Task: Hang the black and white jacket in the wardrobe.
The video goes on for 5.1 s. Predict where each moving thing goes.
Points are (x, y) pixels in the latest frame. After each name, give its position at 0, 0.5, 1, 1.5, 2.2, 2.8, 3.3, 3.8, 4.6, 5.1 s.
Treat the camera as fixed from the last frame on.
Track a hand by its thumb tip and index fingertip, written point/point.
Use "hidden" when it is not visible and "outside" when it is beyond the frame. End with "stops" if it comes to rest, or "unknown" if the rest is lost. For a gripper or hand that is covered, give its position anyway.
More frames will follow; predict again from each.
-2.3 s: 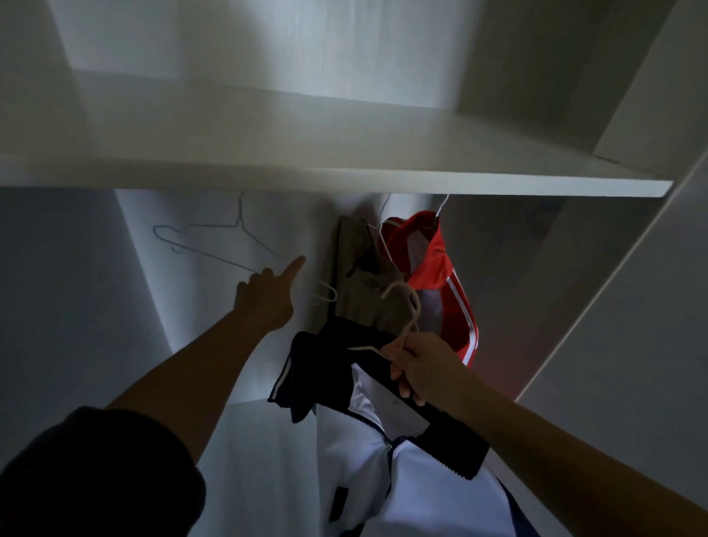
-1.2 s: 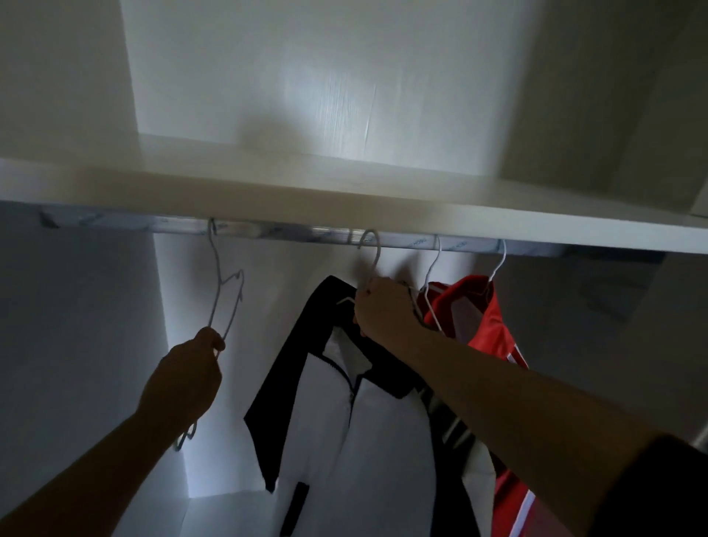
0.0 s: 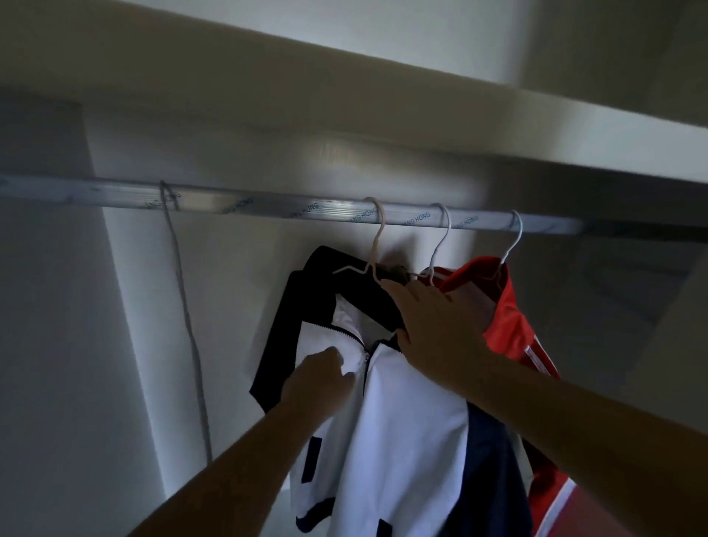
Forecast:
black and white jacket on hanger: (387, 415) (382, 413) (356, 421) (346, 426) (371, 419) (372, 414) (361, 414) (377, 416) (354, 422) (367, 416)
left hand: (349, 371)/(342, 364) (357, 357)/(362, 367) (330, 374)/(334, 388) (313, 384)/(324, 389) (357, 371)/(349, 369) (357, 372)/(357, 381) (351, 376)/(345, 374) (362, 361)/(363, 365) (359, 377)/(345, 375) (348, 407)/(341, 415)
right hand: (402, 321)/(383, 276) (434, 363)/(420, 340) (364, 375)/(349, 369) (341, 358)/(346, 365) (375, 352)/(365, 352) (374, 351)/(355, 345) (376, 342)/(361, 345) (383, 343)/(367, 337) (343, 342)/(343, 351) (377, 281)/(383, 287)

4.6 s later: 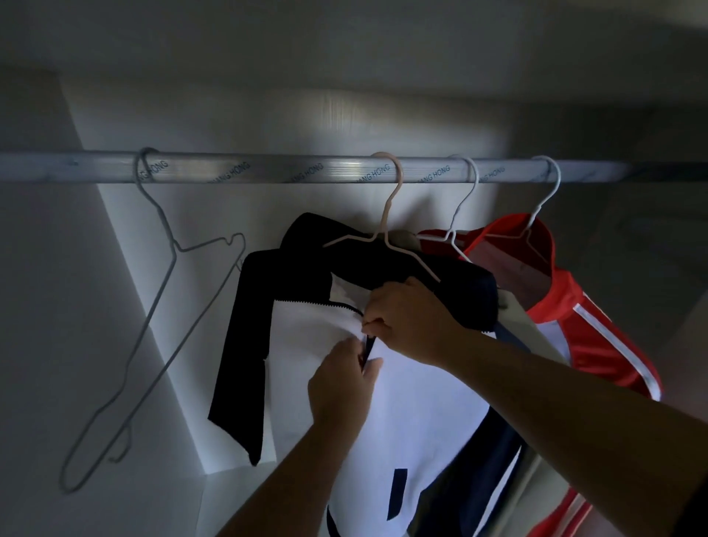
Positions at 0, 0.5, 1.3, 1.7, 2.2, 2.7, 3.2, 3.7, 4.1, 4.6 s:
black and white jacket on hanger: (376, 396) (390, 391) (408, 382) (407, 394) (385, 397) (381, 405) (390, 420) (410, 411) (403, 396) (377, 381)
left hand: (379, 350)/(364, 349) (369, 380)/(362, 389) (401, 313)/(397, 307) (420, 274)/(397, 289) (347, 285)/(339, 274) (398, 309)/(379, 303) (394, 314)/(385, 303) (435, 293)/(409, 276) (424, 284)/(407, 303) (390, 290)/(373, 306)
right hand: (360, 315)/(361, 325) (394, 248)/(400, 254) (433, 325)/(438, 318) (427, 313)/(420, 311) (426, 383)/(457, 403) (406, 415)/(392, 380) (394, 439)/(376, 422) (478, 388)/(473, 389) (470, 372)/(477, 348) (463, 371)/(468, 380)

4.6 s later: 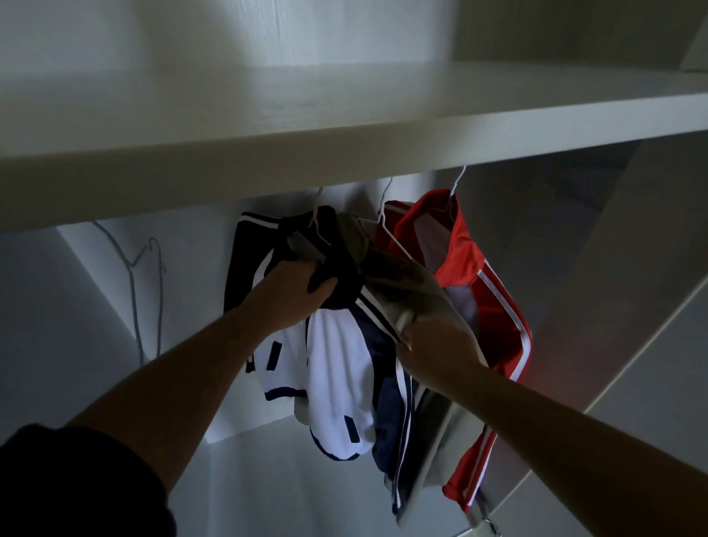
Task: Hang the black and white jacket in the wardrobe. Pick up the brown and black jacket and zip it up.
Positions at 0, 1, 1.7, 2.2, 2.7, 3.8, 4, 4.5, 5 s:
black and white jacket on hanger: (330, 352) (330, 398) hidden hidden hidden hidden hidden hidden hidden
left hand: (333, 276)/(318, 292) (368, 438)/(355, 402) unknown
right hand: (400, 333)/(407, 339) outside unknown

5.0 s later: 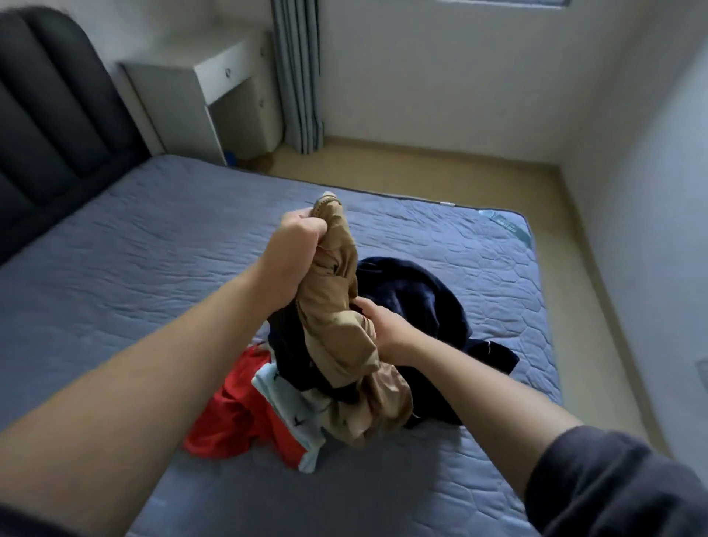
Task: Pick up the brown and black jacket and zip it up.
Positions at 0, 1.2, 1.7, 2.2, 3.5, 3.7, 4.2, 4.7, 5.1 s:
brown and black jacket: (337, 332) (584, 188) (614, 269) (572, 233) outside (672, 288) (407, 364) (379, 387) (368, 394)

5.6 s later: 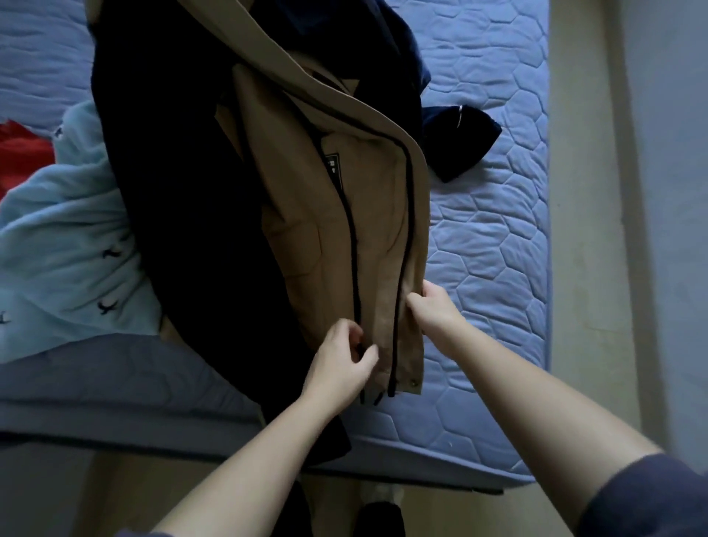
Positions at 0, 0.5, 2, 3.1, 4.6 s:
brown and black jacket: (277, 199) (291, 208) (286, 176) (284, 149) (303, 207)
left hand: (375, 345)/(363, 339) (402, 349)/(404, 350) (273, 88)/(273, 97) (336, 120)/(341, 106) (401, 335)/(395, 338)
right hand: (410, 298)/(393, 294) (430, 333)/(411, 320) (405, 216)/(394, 200) (370, 239)/(373, 248) (426, 366)/(421, 371)

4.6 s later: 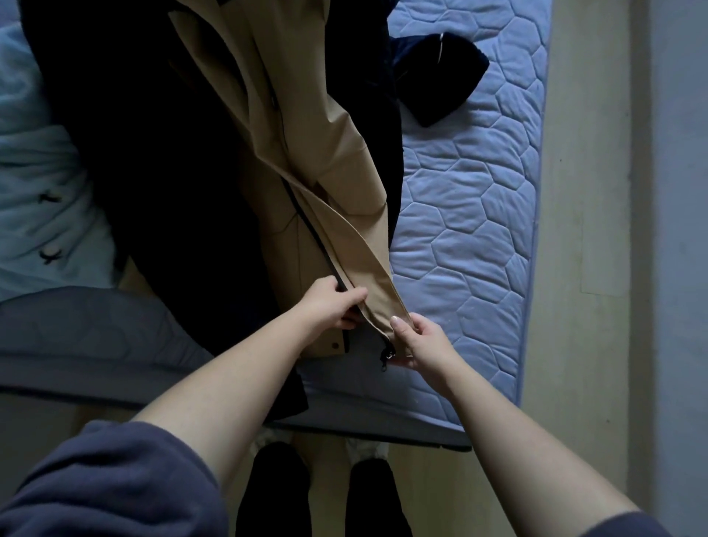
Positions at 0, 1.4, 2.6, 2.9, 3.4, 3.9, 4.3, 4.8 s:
brown and black jacket: (249, 144) (242, 158) (211, 171) (206, 170) (208, 172) (205, 173) stops
left hand: (363, 289)/(358, 292) (297, 340)/(293, 338) (279, 307)/(280, 303) (268, 307)/(272, 305) (269, 311)/(274, 319) (257, 315)/(263, 325) (273, 308)/(275, 315) (277, 310)/(276, 319)
right hand: (390, 321)/(385, 327) (339, 348)/(337, 334) (303, 318)/(309, 304) (300, 324)/(305, 313) (300, 326)/(307, 316) (310, 318)/(312, 311) (309, 330)/(307, 329) (303, 331)/(300, 319)

